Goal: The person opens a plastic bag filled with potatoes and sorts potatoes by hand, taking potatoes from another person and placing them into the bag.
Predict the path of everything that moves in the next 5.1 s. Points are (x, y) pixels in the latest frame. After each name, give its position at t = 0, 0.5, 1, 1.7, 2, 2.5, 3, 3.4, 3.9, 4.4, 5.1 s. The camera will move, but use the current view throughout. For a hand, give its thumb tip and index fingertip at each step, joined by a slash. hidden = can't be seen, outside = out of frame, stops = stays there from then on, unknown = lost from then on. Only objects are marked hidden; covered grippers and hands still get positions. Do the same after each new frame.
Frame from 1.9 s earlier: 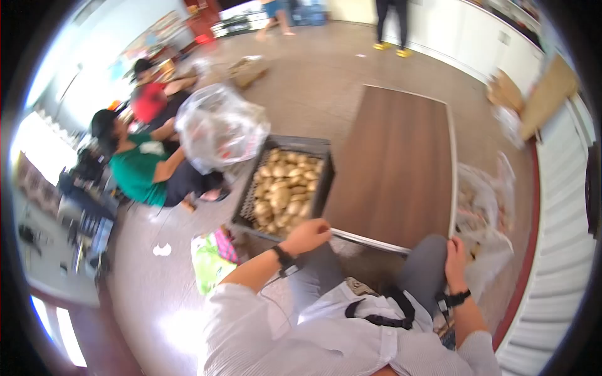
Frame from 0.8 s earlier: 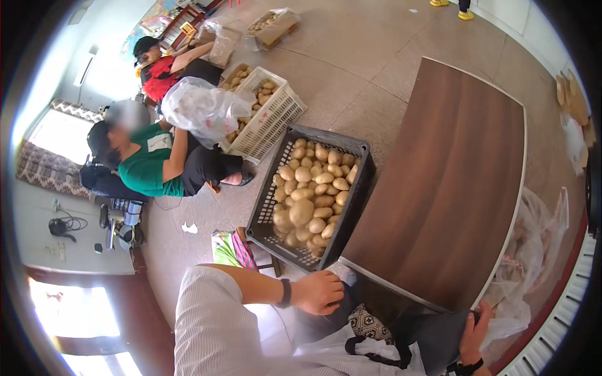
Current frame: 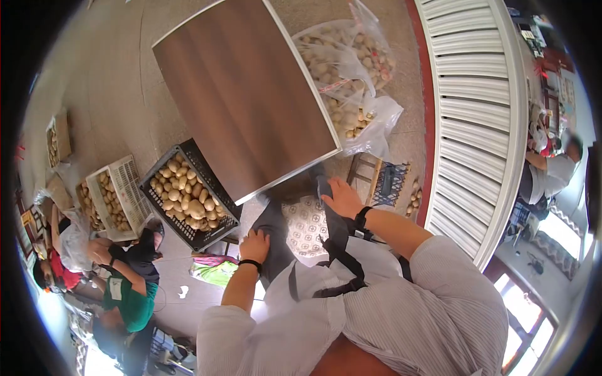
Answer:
translucent plastic bag of potatoes: (357, 122) (357, 122) (357, 122) (357, 122) (357, 122) (357, 122) (357, 122) (353, 112) (355, 102) (366, 100) (363, 108)
left hand: (268, 236)/(261, 233) (286, 257)/(262, 245) (310, 243)/(296, 229) (295, 230)/(278, 235) (304, 237)/(281, 237) (322, 229)/(311, 232) (331, 227)/(317, 226) (324, 211)/(311, 226) (325, 211)/(313, 225) (325, 219)/(315, 228) (323, 227)/(313, 232)
right hand: (325, 194)/(332, 179) (383, 204)/(387, 193) (393, 210)/(395, 211) (398, 205)/(397, 202) (398, 205)/(397, 204) (406, 187)/(405, 187) (383, 150)/(383, 150) (351, 109)/(352, 110) (350, 101)/(349, 105) (378, 110)/(383, 112) (391, 94)/(393, 82)

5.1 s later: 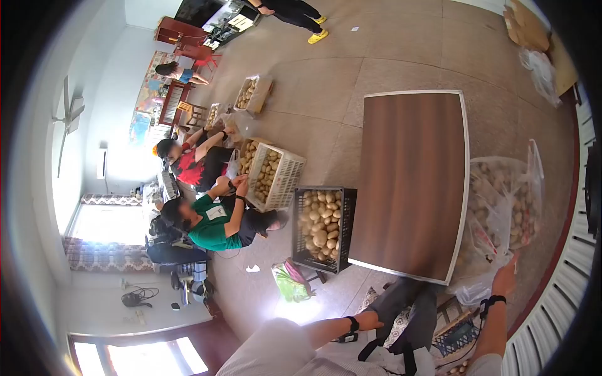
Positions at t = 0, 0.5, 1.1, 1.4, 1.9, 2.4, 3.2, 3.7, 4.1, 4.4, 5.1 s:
translucent plastic bag of potatoes: (480, 263) (483, 269) (481, 259) (484, 263) (488, 274) (492, 282) (515, 328) hidden (484, 367) (417, 324) (340, 262)
left hand: (382, 325)/(373, 322) (380, 325)/(376, 324) (385, 325)/(371, 327) (383, 324)/(371, 326) (378, 319)/(368, 329) (362, 316)/(354, 326) (373, 321)/(363, 331) (380, 320)/(373, 318) (448, 361)/(471, 324) (420, 325)/(424, 304) (348, 255)/(354, 252)
right hand: (506, 264)/(515, 254) (503, 266)/(517, 255) (500, 259)/(511, 245) (483, 269)/(488, 269) (483, 300)/(483, 303) (498, 298)/(492, 305) unknown

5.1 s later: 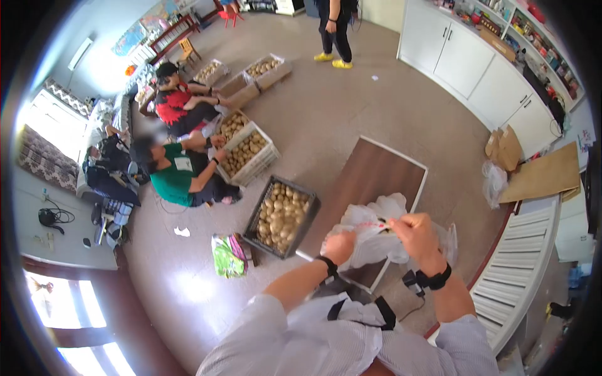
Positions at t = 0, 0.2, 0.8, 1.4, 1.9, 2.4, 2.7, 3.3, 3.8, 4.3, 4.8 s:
translucent plastic bag of potatoes: (372, 233) (372, 222) (375, 218) (374, 228) (372, 233) (368, 234) (370, 237) (363, 244) (367, 248) (374, 250) (365, 233)
left hand: (350, 237)/(351, 237) (348, 236)/(347, 236) (341, 261)/(340, 260) (342, 276)/(340, 276) (339, 281)/(337, 280) (315, 277)/(312, 277) (310, 310)/(305, 308) (314, 317)/(313, 313) (318, 318)/(316, 316) (316, 332)/(316, 331) (300, 304)/(301, 304)
right hand: (394, 217)/(405, 230) (384, 216)/(393, 228) (370, 228)/(374, 233) (356, 250)/(363, 253) (357, 253)/(361, 256) (361, 251)/(367, 254) (376, 246)/(380, 247) (367, 252)/(372, 253) (365, 264)/(370, 264) (369, 272)/(373, 268) (356, 265)/(361, 263)

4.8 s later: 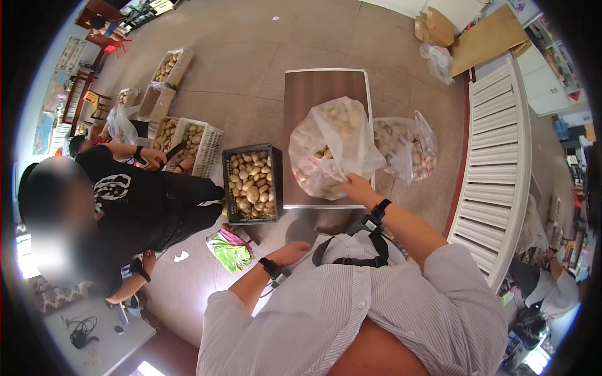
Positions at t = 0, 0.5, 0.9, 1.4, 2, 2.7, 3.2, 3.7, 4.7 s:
translucent plastic bag of potatoes: (332, 149) (315, 144) (325, 153) (322, 160) (339, 180) (338, 188) (333, 182) (329, 179) (331, 186)
left hand: (310, 252)/(312, 251) (289, 249)/(283, 234) (294, 221)/(288, 211) (289, 221)/(294, 212) (318, 196)/(314, 187) (332, 205)/(329, 204) (323, 218)/(319, 220) (307, 231)/(305, 236) (315, 248)/(311, 253)
right hand: (341, 184)/(345, 180) (327, 197)/(327, 193) (342, 207)/(340, 198) (343, 201)/(340, 191) (360, 209)/(360, 203) (364, 184)/(365, 178) (361, 170)/(373, 161) (354, 173)/(368, 167) (345, 182)/(353, 168)

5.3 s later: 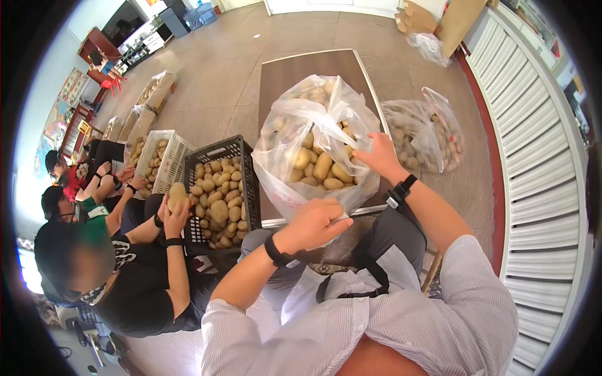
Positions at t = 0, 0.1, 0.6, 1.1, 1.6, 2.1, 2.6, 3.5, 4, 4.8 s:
translucent plastic bag of potatoes: (315, 146) (312, 146) (307, 143) (312, 137) (311, 149) (315, 145) (319, 153) (302, 158) (299, 153) (306, 147)
left hand: (346, 218)/(335, 218) (344, 217)/(334, 216) (328, 192)/(332, 202) (306, 177)/(304, 166) (276, 172)/(260, 162) (289, 186)/(286, 172) (284, 210)/(285, 207) (313, 215)/(313, 213) (310, 209)/(306, 206) (315, 189)/(310, 175)
right hand: (358, 151)/(373, 131) (348, 145)/(362, 125) (314, 114)/(316, 118) (319, 68)/(326, 62) (325, 107)/(331, 94) (324, 184)/(320, 168) (349, 203)/(351, 204) (320, 191)/(316, 177) (312, 187)/(302, 178) (313, 175)/(313, 184)

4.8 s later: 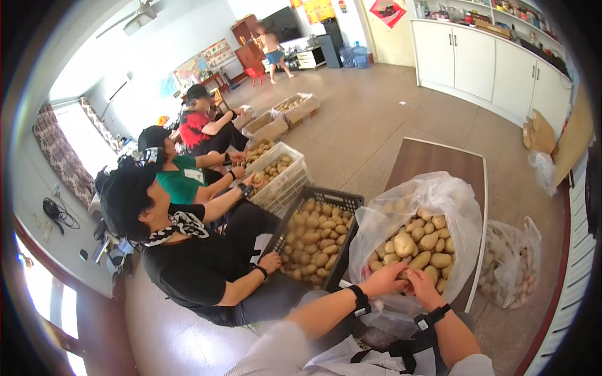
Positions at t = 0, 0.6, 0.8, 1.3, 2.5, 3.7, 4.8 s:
left hand: (405, 281)/(408, 268) (403, 269)/(397, 261) (401, 267)/(394, 260) (355, 231)/(358, 235) (327, 237)/(329, 238) stops
right hand: (410, 269)/(405, 275) (409, 273)/(410, 277) (408, 275)/(410, 277) (409, 277)/(410, 277) (407, 281)/(409, 279) stops

